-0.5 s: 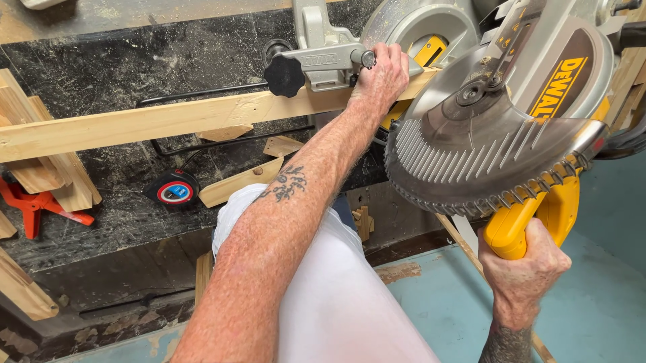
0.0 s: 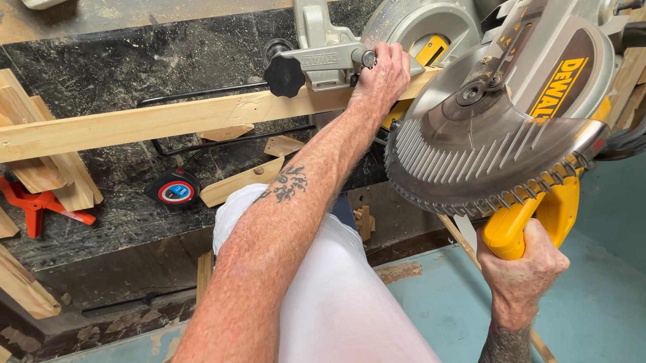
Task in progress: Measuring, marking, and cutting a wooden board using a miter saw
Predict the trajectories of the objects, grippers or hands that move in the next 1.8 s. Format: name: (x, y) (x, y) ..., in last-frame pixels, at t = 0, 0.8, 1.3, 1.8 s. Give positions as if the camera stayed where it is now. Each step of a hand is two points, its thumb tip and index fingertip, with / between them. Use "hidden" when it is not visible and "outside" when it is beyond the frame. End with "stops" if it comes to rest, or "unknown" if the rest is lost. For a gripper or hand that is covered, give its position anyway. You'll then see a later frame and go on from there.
DeWalt miter saw head with yellow handle: (510, 121) (502, 120) (496, 121) (479, 120)
right hand: (491, 228)/(515, 249) (479, 225)/(504, 243) (475, 224)/(494, 241) (442, 205)/(463, 221)

